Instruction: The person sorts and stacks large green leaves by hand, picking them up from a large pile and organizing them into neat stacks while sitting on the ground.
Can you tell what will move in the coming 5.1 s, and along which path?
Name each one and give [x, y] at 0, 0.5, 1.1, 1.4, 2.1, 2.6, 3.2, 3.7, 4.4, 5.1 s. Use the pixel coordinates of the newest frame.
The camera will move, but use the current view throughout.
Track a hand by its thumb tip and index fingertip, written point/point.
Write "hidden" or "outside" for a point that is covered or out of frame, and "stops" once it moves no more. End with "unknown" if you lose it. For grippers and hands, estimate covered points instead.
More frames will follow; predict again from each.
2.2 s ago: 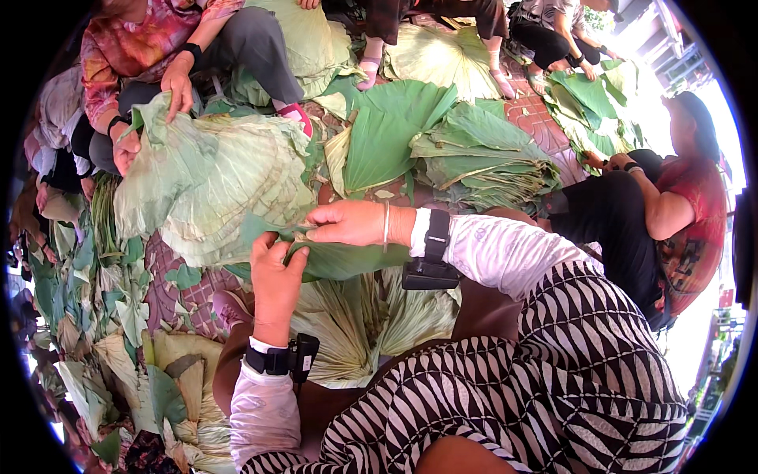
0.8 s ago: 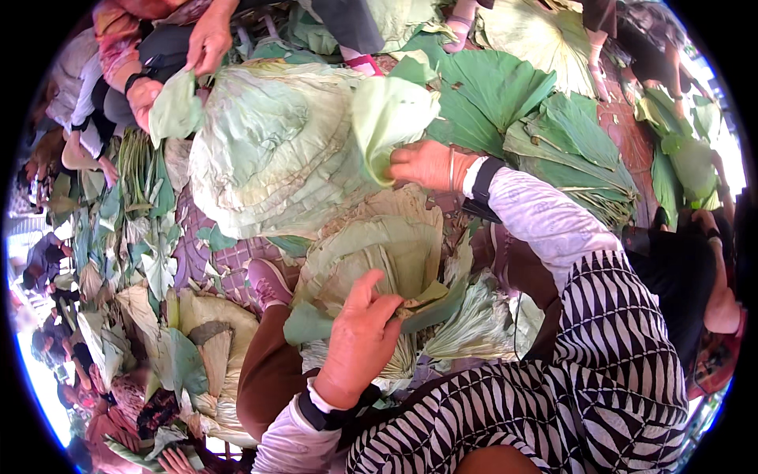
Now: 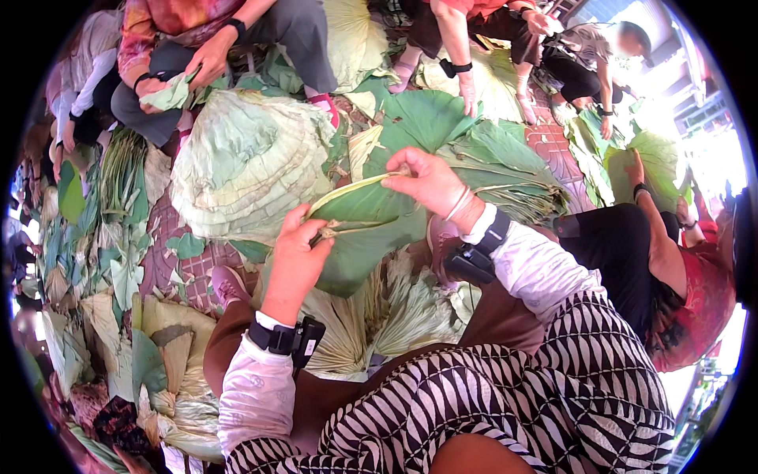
bunch of folded green lotus leaves: [353, 243] [359, 253] [361, 245] [356, 249] [365, 243] [360, 252] [370, 244] [370, 248] [354, 269] [347, 271]
green lotus leaf with pale underside: [417, 122] [417, 122] [417, 122] [417, 122] [417, 122] [417, 132] [416, 140] [426, 111] [394, 180] [402, 208]
left hand: [326, 241]/[323, 223] [340, 248]/[341, 227] [332, 268]/[333, 251] [332, 293]/[342, 272] [351, 289]/[363, 271] [339, 299]/[355, 283] [350, 289]/[365, 271] [351, 295]/[364, 277] [368, 304]/[373, 300] [363, 297]/[368, 295]
right hand: [388, 184]/[392, 174] [351, 226]/[339, 208] [372, 183]/[371, 191] [422, 177]/[418, 185] [437, 166]/[434, 169] [439, 163]/[436, 166] [432, 178]/[429, 178] [406, 124]/[410, 126] [428, 188]/[420, 182] [431, 185]/[435, 178]

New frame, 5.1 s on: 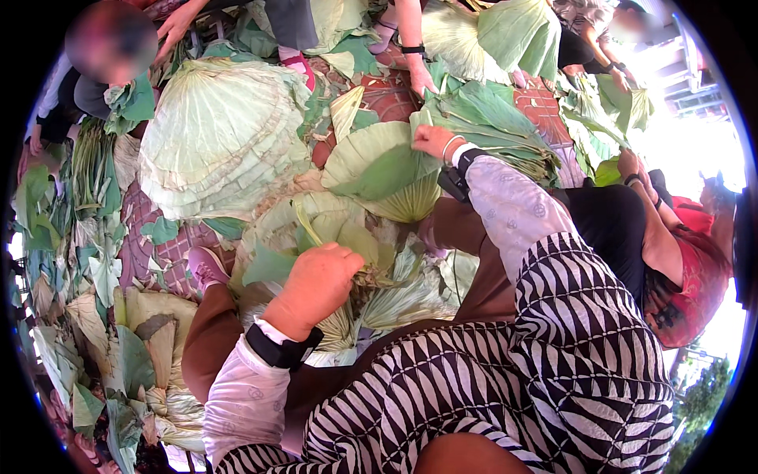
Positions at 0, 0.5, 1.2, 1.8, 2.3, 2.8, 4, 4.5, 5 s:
bunch of folded green lotus leaves: [326, 246] [357, 223] [370, 256] [373, 252] [327, 228] [311, 206] [216, 215] [222, 205] [215, 185]
green lotus leaf with pale underside: [381, 172] [397, 150] [386, 168] [367, 131] [278, 213] hidden hidden hidden hidden
left hand: [345, 275]/[350, 272] [334, 248]/[342, 235] [343, 289]/[356, 261] [343, 267]/[355, 248] [331, 240]/[336, 215] [316, 221]/[318, 195] [144, 233]/[140, 229] [160, 238]/[142, 228] [167, 227]/[146, 218]
right hand: [413, 146]/[416, 139] [362, 210]/[354, 200] [416, 220]/[412, 206] [415, 121]/[419, 117] [354, 204]/[353, 199] [348, 195]/[349, 190] [387, 234]/[386, 226] [393, 296]/[381, 286] [401, 286]/[388, 282]

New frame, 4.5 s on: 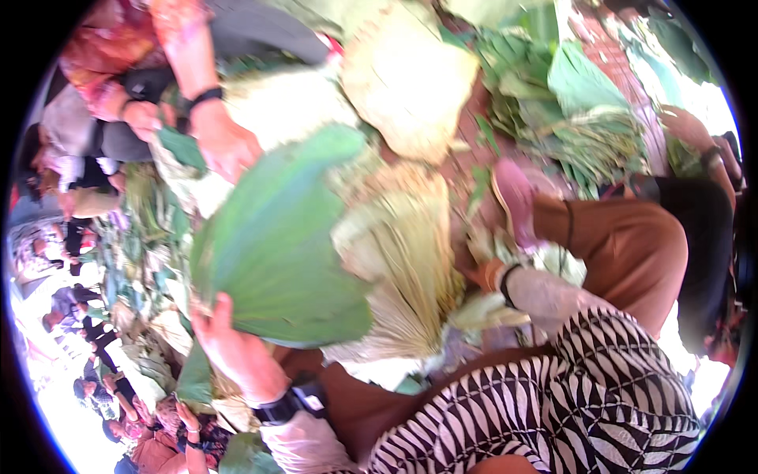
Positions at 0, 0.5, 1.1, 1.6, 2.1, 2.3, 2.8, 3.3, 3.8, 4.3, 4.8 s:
bunch of folded green lotus leaves: [278, 243] [260, 236] [235, 250] [267, 227] [270, 232] [274, 230] [257, 231] [262, 226] [263, 227] [248, 235] [305, 256]
pale pleated lotus leaf: [491, 302] [492, 312] [428, 351] [388, 325] [413, 332] [401, 332] [411, 356] [410, 355] [411, 336] [401, 337] [426, 296]
left hand: [218, 294]/[200, 283] [221, 286]/[198, 281] [257, 297]/[246, 285] [298, 270]/[295, 251] [294, 276]/[292, 256] [298, 278]/[296, 258] [286, 279]/[280, 257] [289, 277]/[282, 253] [290, 278]/[285, 254] [286, 276]/[277, 255] [249, 259]/[232, 248]
right hand: [480, 289]/[467, 279] [488, 280]/[474, 274] [491, 210]/[465, 204] [461, 188]/[442, 174] [459, 206]/[440, 196] [448, 196]/[433, 186] [436, 169]/[437, 154] [446, 167]/[436, 154] [455, 161]/[440, 153] [452, 160]/[439, 149] [439, 78]/[436, 70]

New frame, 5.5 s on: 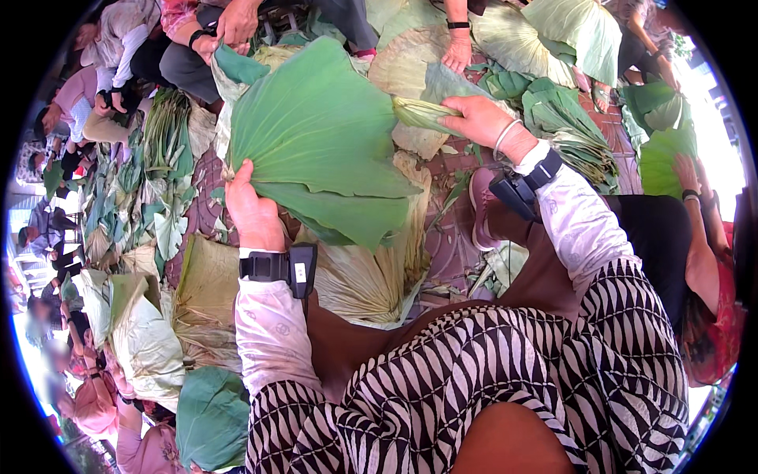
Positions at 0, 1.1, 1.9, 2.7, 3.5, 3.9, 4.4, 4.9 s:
bunch of folded green lotus leaves: [317, 142] [403, 140] [616, 79] [563, 274] [567, 279] [572, 279] hidden hidden
pale pleated lotus leaf: [424, 116] [397, 117] hidden hidden hidden hidden hidden hidden
left hand: [247, 162]/[244, 158] [410, 172]/[413, 138] [383, 194]/[390, 171] [367, 228]/[369, 215] [374, 237]/[378, 221] [382, 241]/[384, 223] [374, 224]/[371, 211] [374, 242]/[372, 230]
right hand: [442, 116]/[442, 106] [413, 129]/[407, 121] [657, 91]/[647, 65] [574, 310]/[572, 311] [559, 347]/[562, 345] [555, 339]/[557, 333] [489, 168]/[493, 153] [470, 232]/[475, 219]

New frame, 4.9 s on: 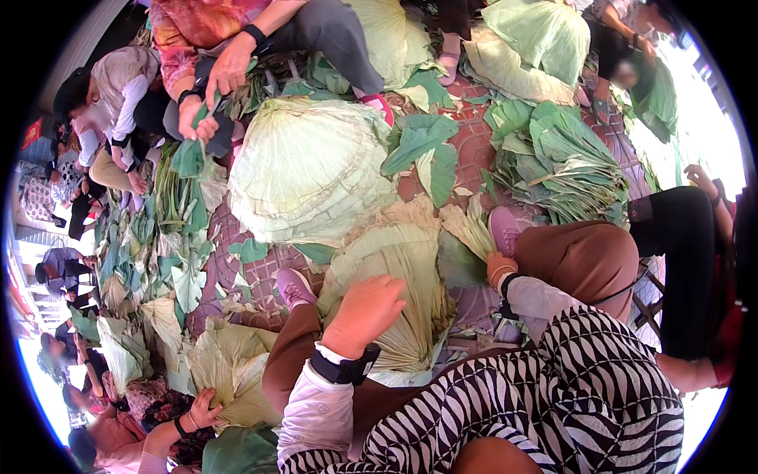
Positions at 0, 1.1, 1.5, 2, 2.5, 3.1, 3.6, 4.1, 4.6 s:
dried ragged lotus leaf: [469, 231] [356, 212] [376, 168] [334, 206] [424, 271] [426, 282] [426, 279] [421, 286] [428, 285]
left hand: [400, 304]/[397, 292] [345, 228]/[348, 201] [326, 212]/[326, 202] [355, 229]/[355, 222] [420, 288]/[413, 275] [415, 265]/[410, 258] [420, 259]/[416, 255] [423, 259]/[423, 251] [419, 264]/[421, 257]
right hand: [488, 271]/[492, 257] [418, 199]/[411, 200] [450, 122]/[442, 112] [452, 158]/[446, 124] [428, 252]/[407, 217] [427, 257]/[421, 238] [428, 236]/[425, 228] [419, 243]/[416, 235] [416, 254]/[415, 245]

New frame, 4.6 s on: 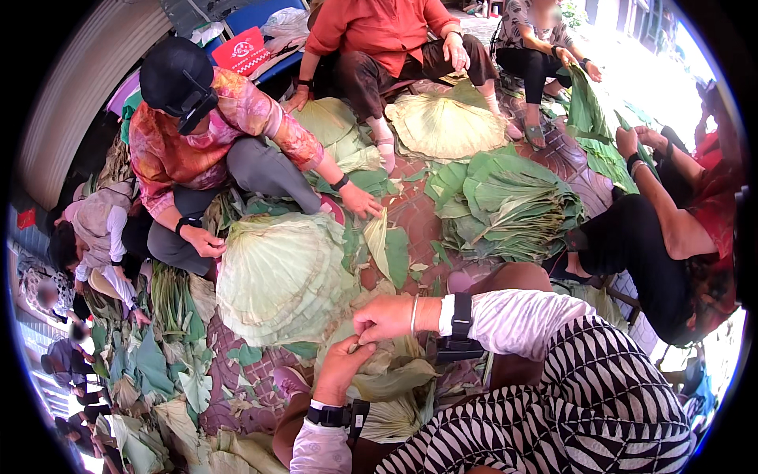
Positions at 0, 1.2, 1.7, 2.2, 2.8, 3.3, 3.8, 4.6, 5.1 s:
dried ragged lotus leaf: [385, 361] [380, 355] [380, 345] [379, 363] [374, 354] [365, 346] [368, 353] [360, 365] [352, 370]
left hand: [372, 346]/[375, 340] [374, 347]/[379, 341] [387, 349]/[388, 345] [370, 339]/[370, 331] [368, 333]/[369, 331] [302, 314]/[310, 309] [344, 322]/[342, 309] [381, 318]/[380, 311] [375, 321]/[375, 320]
right hand: [363, 340]/[363, 333] [364, 332]/[368, 327] [364, 282]/[363, 267] [361, 332]/[361, 326] [364, 282]/[360, 270] [360, 316]/[364, 309] [356, 323]/[360, 319] [360, 310]/[363, 306] [363, 315]/[368, 311]

